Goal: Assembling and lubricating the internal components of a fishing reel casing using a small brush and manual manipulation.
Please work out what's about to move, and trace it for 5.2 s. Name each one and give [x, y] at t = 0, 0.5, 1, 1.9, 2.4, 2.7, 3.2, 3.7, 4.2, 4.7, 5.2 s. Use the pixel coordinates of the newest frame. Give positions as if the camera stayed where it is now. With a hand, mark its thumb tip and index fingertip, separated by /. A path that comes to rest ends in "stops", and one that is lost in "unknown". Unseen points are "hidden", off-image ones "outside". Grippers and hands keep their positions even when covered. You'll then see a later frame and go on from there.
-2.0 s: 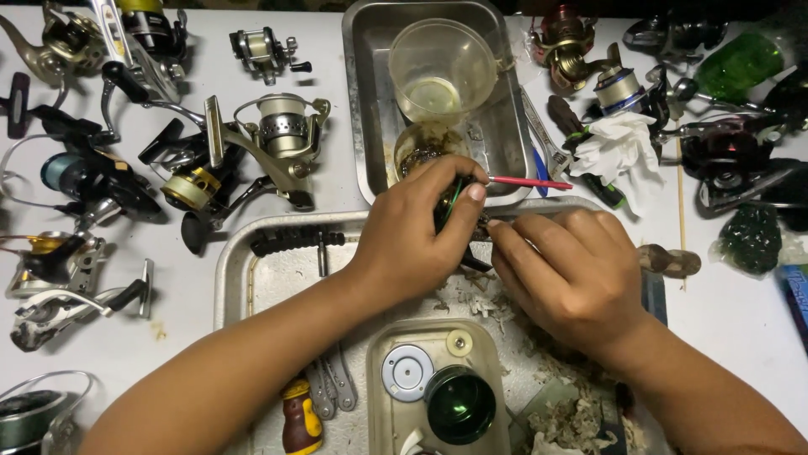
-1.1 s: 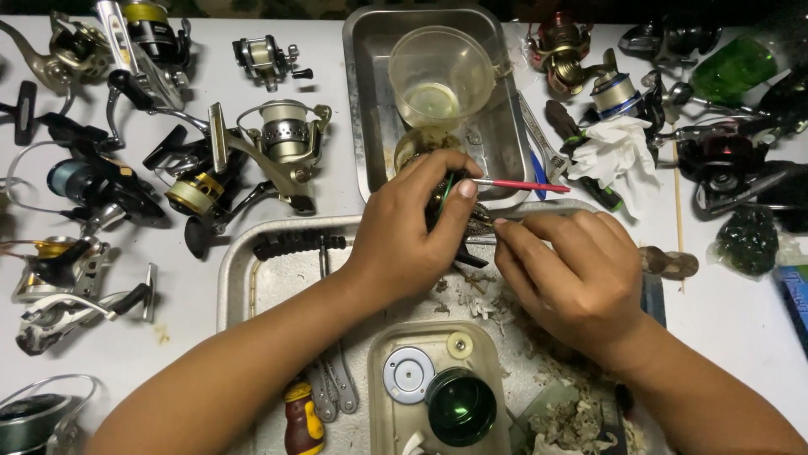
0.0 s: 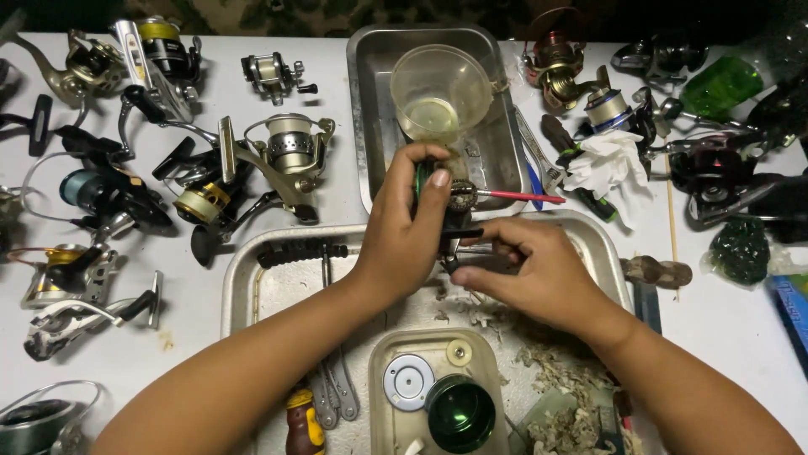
green and black fishing reel body: [448, 202] [444, 197] [454, 213] [463, 217] stops
thin wooden stick: hidden [474, 233] [521, 226] [537, 238] [499, 229] [498, 229] [526, 237] [521, 235] [517, 233] [512, 230] [502, 229]
left hand: [438, 175]/[447, 157] [441, 174]/[455, 153] [457, 204]/[472, 180] [462, 202]/[476, 184] [460, 203]/[475, 183] [465, 208]/[479, 187] [470, 212]/[482, 191] [460, 197]/[471, 175] [452, 194]/[477, 181] [454, 196]/[473, 174] [463, 205]/[478, 179]
right hand: [457, 278]/[465, 245] [483, 258]/[475, 242] [497, 220]/[483, 199] [538, 243]/[504, 197] [512, 231]/[514, 214] [509, 232]/[513, 218] [505, 240]/[507, 228] [524, 225]/[523, 221] [516, 205]/[505, 210] [526, 241]/[531, 227] [532, 244]/[522, 223]

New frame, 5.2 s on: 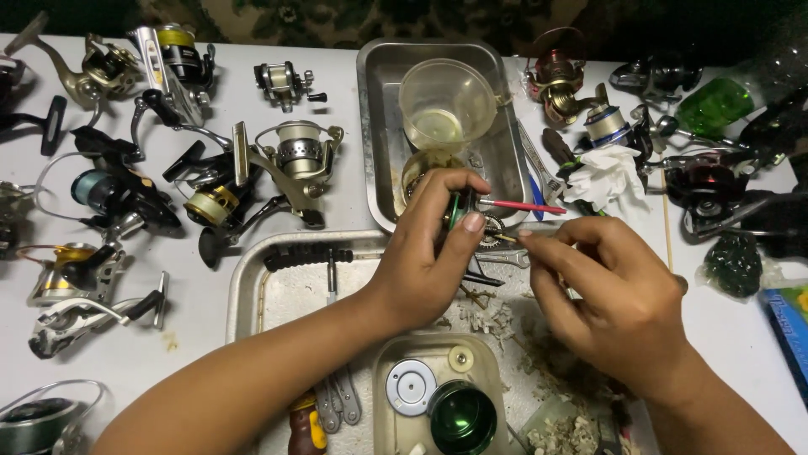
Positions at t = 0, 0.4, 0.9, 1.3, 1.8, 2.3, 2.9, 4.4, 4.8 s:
green and black fishing reel body: [471, 225] [481, 232] [478, 229] [478, 225] [483, 233] [482, 237] [479, 232] stops
thin wooden stick: [508, 239] [550, 250] [610, 221] [594, 212] [581, 224] [574, 232] [559, 236] [507, 240] [503, 240]
left hand: [474, 214]/[487, 190] [480, 218]/[492, 197] [468, 208]/[487, 192] [459, 206]/[486, 195] [464, 210]/[491, 200] [470, 211]/[495, 205] [460, 207]/[487, 200] [472, 214]/[485, 197] [475, 217]/[485, 196]
right hand: [536, 254]/[528, 233] [534, 262]/[551, 237] [583, 242]/[581, 212] [592, 222]/[604, 208] [576, 229]/[591, 213] [561, 239]/[565, 224] [594, 235]/[596, 227] [539, 259]/[539, 257] [529, 252]/[532, 250]

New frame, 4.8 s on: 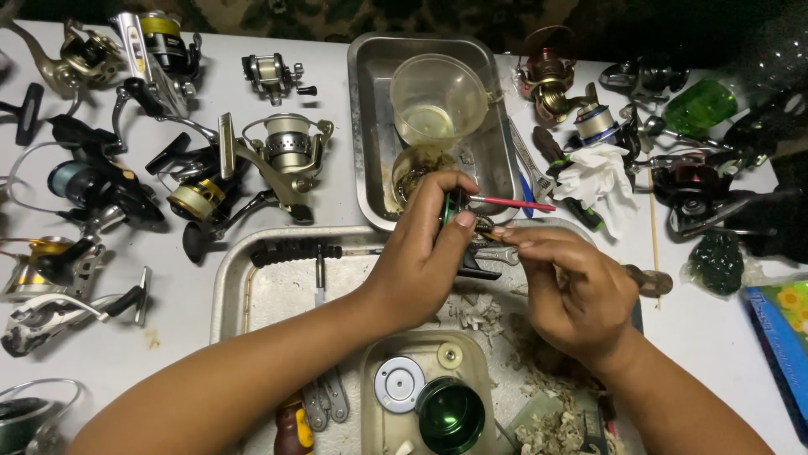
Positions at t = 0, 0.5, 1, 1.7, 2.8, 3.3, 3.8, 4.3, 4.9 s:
left hand: [466, 212]/[476, 192] [468, 217]/[476, 195] [468, 216]/[477, 192] [469, 218]/[480, 194] [466, 221]/[478, 190] [474, 228]/[482, 193] [470, 223]/[480, 194] [468, 219]/[480, 193] [464, 220]/[478, 196]
right hand: [519, 249]/[523, 246] [532, 244]/[535, 239] [535, 244]/[542, 244] [524, 253]/[534, 249] [514, 252]/[516, 256] [518, 254]/[523, 259] [517, 253]/[521, 264] [517, 253]/[520, 260] [511, 246]/[517, 252]

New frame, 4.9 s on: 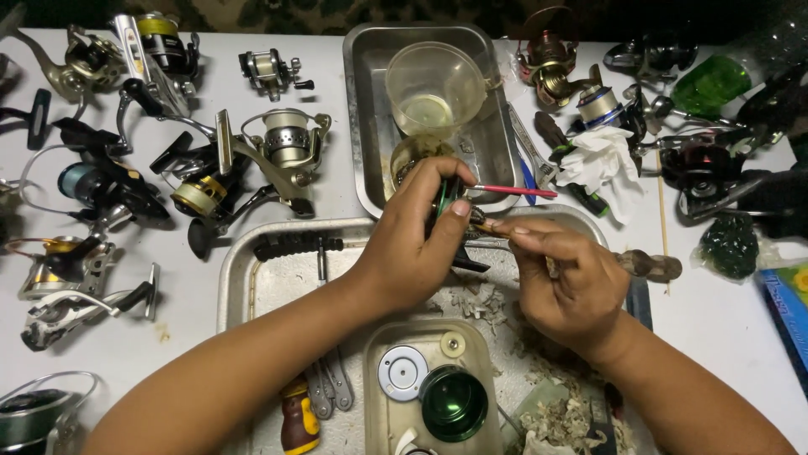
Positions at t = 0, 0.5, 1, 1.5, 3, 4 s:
thin wooden stick: [494, 233] [490, 235] [489, 237] [490, 235] [543, 188] [548, 211]
right hand: [507, 230]/[513, 236] [501, 237]/[505, 244] [502, 240]/[507, 243] [505, 243]/[508, 250] [556, 182]/[560, 177] [540, 219]/[549, 203]

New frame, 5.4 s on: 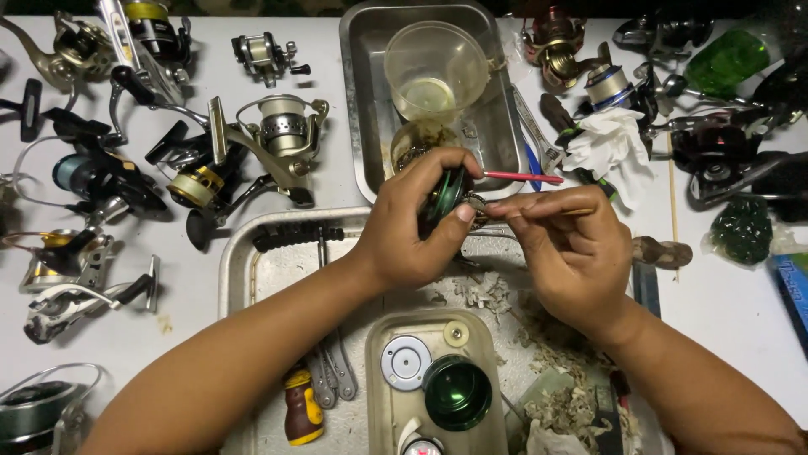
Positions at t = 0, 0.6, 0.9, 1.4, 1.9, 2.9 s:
green and black fishing reel body: [457, 202] [458, 203] [455, 202] [459, 205] [461, 213] [372, 135]
thin wooden stick: [537, 216] [537, 218] [537, 220] hidden hidden [451, 267]
left hand: [466, 206]/[477, 176] [470, 204]/[479, 175] [465, 199]/[477, 171] [475, 209]/[482, 181] [462, 215]/[482, 188] [358, 119]/[374, 87]
right hand: [512, 218]/[530, 214] [507, 221]/[521, 218] [513, 224]/[528, 220] [499, 226]/[517, 224] [503, 233]/[516, 226] [506, 256]/[492, 250]

